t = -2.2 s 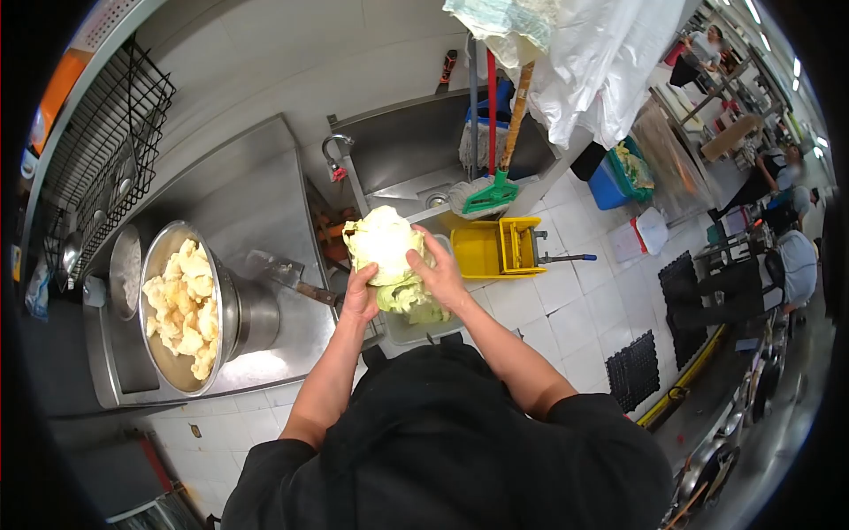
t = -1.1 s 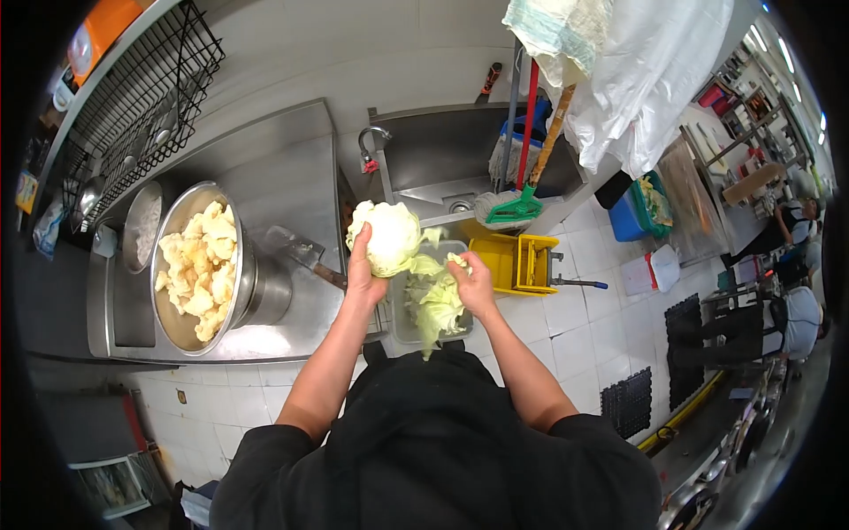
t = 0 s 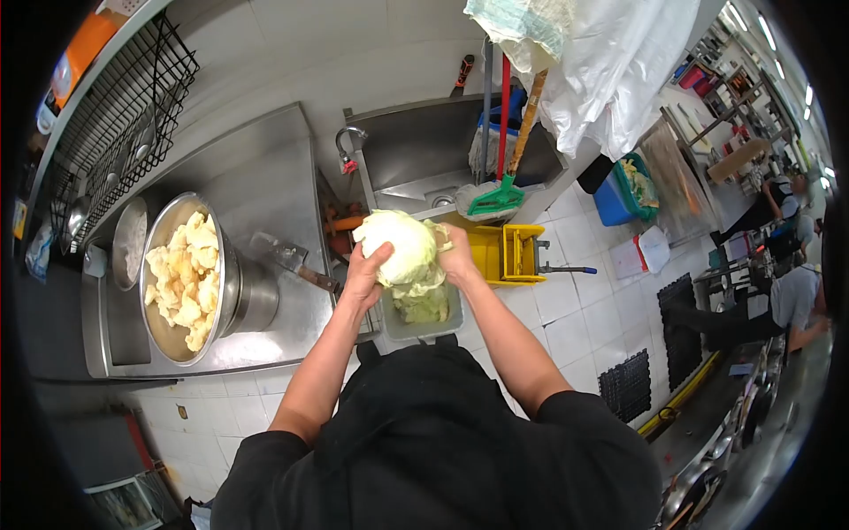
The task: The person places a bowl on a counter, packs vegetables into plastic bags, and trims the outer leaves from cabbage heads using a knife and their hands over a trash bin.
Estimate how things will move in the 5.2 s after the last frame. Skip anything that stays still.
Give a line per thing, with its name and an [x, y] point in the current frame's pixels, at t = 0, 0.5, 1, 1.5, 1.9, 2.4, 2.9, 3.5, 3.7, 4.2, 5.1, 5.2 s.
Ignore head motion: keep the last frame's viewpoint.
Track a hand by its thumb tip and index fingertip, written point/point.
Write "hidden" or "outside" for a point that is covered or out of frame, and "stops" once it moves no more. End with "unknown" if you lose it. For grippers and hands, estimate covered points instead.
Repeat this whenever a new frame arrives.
pale green cabbage head: [397, 248] [390, 250] [390, 266] [384, 275] [383, 275] [395, 283] [376, 274] [377, 264] [387, 259] [385, 250] [378, 234] [376, 237]
left hand: [390, 244]/[386, 227] [382, 241]/[382, 230] [372, 259]/[383, 246] [393, 281]/[370, 250] [394, 282]/[369, 249] [390, 291]/[385, 255] [349, 268]/[377, 254] [354, 251]/[380, 246] [368, 243]/[373, 240] [371, 234]/[383, 232] [368, 242]/[346, 231] [366, 244]/[345, 225]
right hand: [427, 230]/[422, 236] [414, 237]/[413, 216] [435, 209]/[428, 217] [395, 264]/[389, 236] [400, 260]/[391, 238] [407, 233]/[403, 234] [420, 237]/[418, 228] [383, 248]/[384, 225] [404, 238]/[399, 227] [406, 240]/[405, 225] [392, 239]/[399, 197] [394, 240]/[398, 199]

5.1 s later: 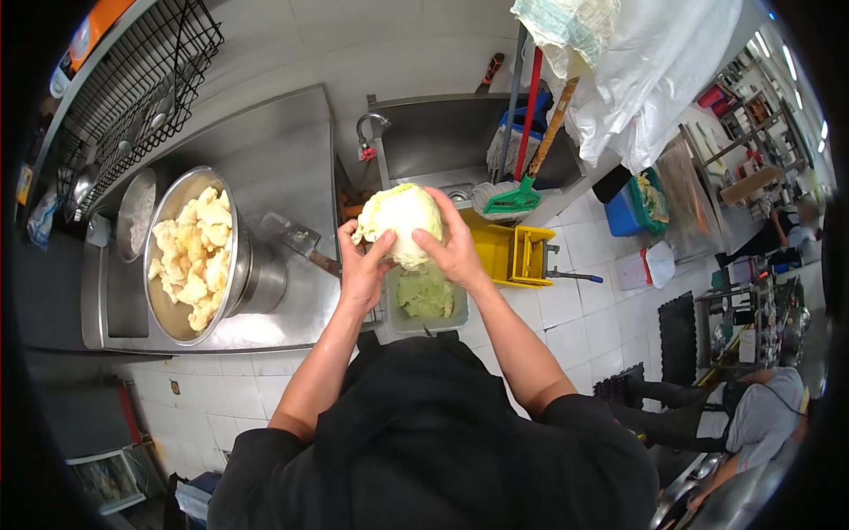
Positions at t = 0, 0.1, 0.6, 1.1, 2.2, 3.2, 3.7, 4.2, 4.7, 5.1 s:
pale green cabbage head: [401, 225] [399, 228] [405, 237] [399, 235] [401, 230] [383, 275] [401, 284] [403, 313] [408, 309] [418, 305]
left hand: [390, 233]/[366, 219] [389, 234]/[366, 212] [410, 241]/[394, 210] [400, 235]/[382, 212] [376, 229]/[387, 218] [351, 243]/[382, 240] [397, 252]/[410, 252] [398, 274]/[409, 286] [400, 275]/[414, 281] [419, 305]/[419, 292]
right hand: [416, 232]/[426, 189] [419, 233]/[424, 192] [429, 238]/[428, 203] [422, 252]/[424, 212] [444, 222]/[434, 199] [441, 262]/[445, 235] [428, 284]/[415, 255] [432, 300]/[418, 283] [436, 273]/[429, 278] [422, 272]/[421, 277]

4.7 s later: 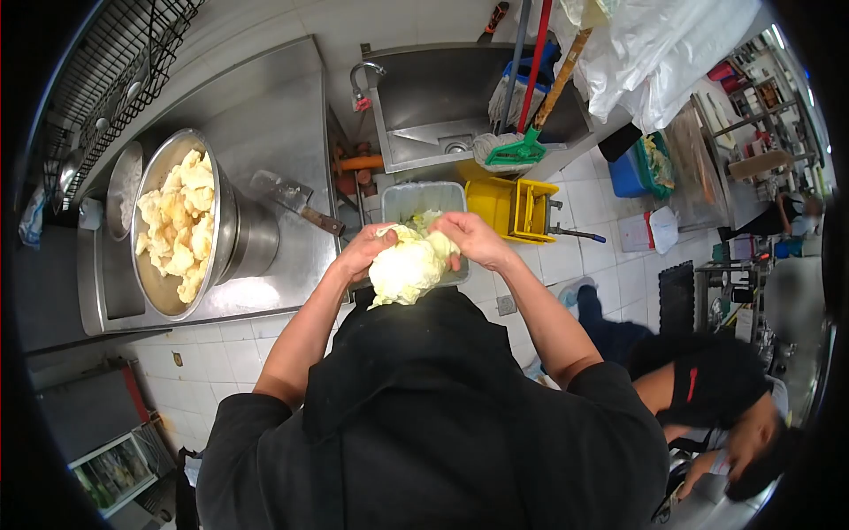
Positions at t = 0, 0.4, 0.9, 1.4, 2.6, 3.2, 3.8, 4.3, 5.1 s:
pale green cabbage head: [406, 266] [417, 262] [358, 226] [382, 207] [383, 302] [371, 313] [372, 326] [379, 304] [380, 308]
left hand: [396, 230]/[412, 236] [418, 262]/[418, 247] [318, 222]/[374, 199] [340, 200]/[374, 177] [360, 302]/[392, 256] [313, 291]/[349, 282] [356, 324]/[355, 285] [331, 292]/[369, 274] [327, 315]/[354, 290]
right hand: [436, 227]/[428, 233] [420, 226]/[419, 232] [451, 190]/[459, 192] [396, 173]/[388, 158] [464, 162]/[462, 158] [363, 280]/[353, 284] [394, 292]/[384, 282] [408, 235]/[398, 221] [387, 265]/[367, 264]

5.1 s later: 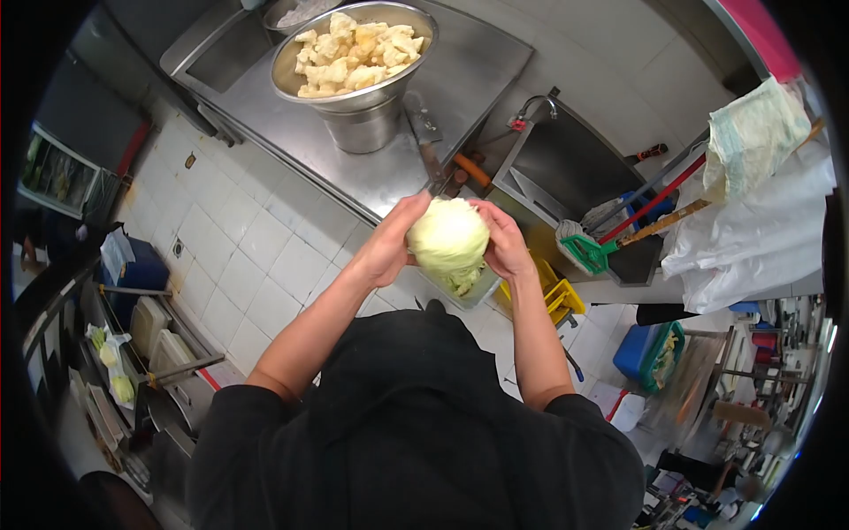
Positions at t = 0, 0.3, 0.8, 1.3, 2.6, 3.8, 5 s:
pale green cabbage head: [447, 238] [438, 249] [474, 251] [260, 205] [65, 291] hidden hidden
green cabbage head with loose leaves: [122, 390] [122, 390] [122, 390] [122, 390] [122, 390] [122, 387] [316, 206]
left hand: [424, 197]/[439, 212] [409, 231]/[430, 220] [420, 241]/[446, 231] [287, 213]/[331, 202] [115, 361]/[125, 363] [120, 393]/[133, 407] [300, 192]/[321, 193]
right hand: [480, 216]/[462, 206] [454, 243]/[447, 223] [478, 231]/[469, 230] [466, 210]/[472, 202] [92, 268]/[98, 280] [127, 408]/[128, 411] [422, 161]/[433, 138]

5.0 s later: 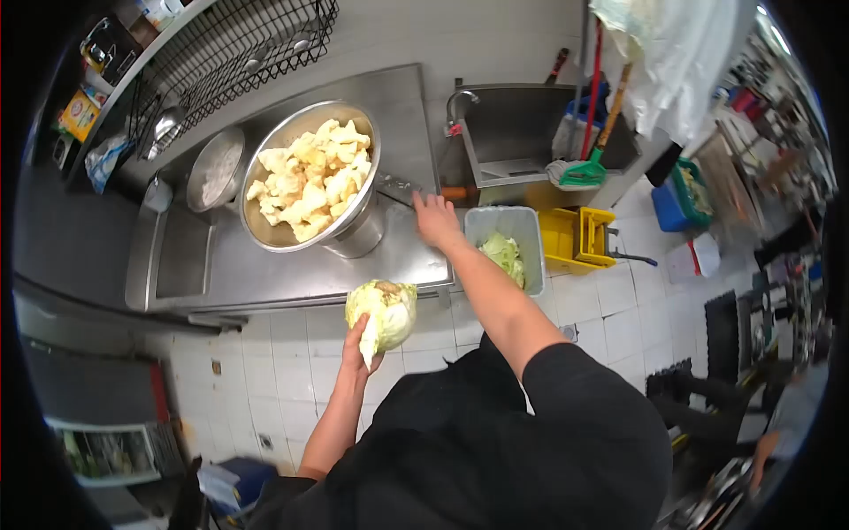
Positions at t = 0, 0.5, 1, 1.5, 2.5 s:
green cabbage head with loose leaves: [381, 315] [447, 274] [501, 236] [503, 240] [472, 221]
cleaver with wooden handle: [402, 193] [468, 179] [622, 177] [571, 180] [520, 220]
left hand: [362, 316]/[376, 303] [445, 268]/[435, 257] [510, 232]/[490, 216] [511, 235]/[495, 219] [457, 217]/[477, 193]
right hand: [424, 216]/[417, 192] [509, 231]/[503, 197] [583, 237]/[584, 233] [576, 236]/[577, 236] [541, 265]/[538, 241]

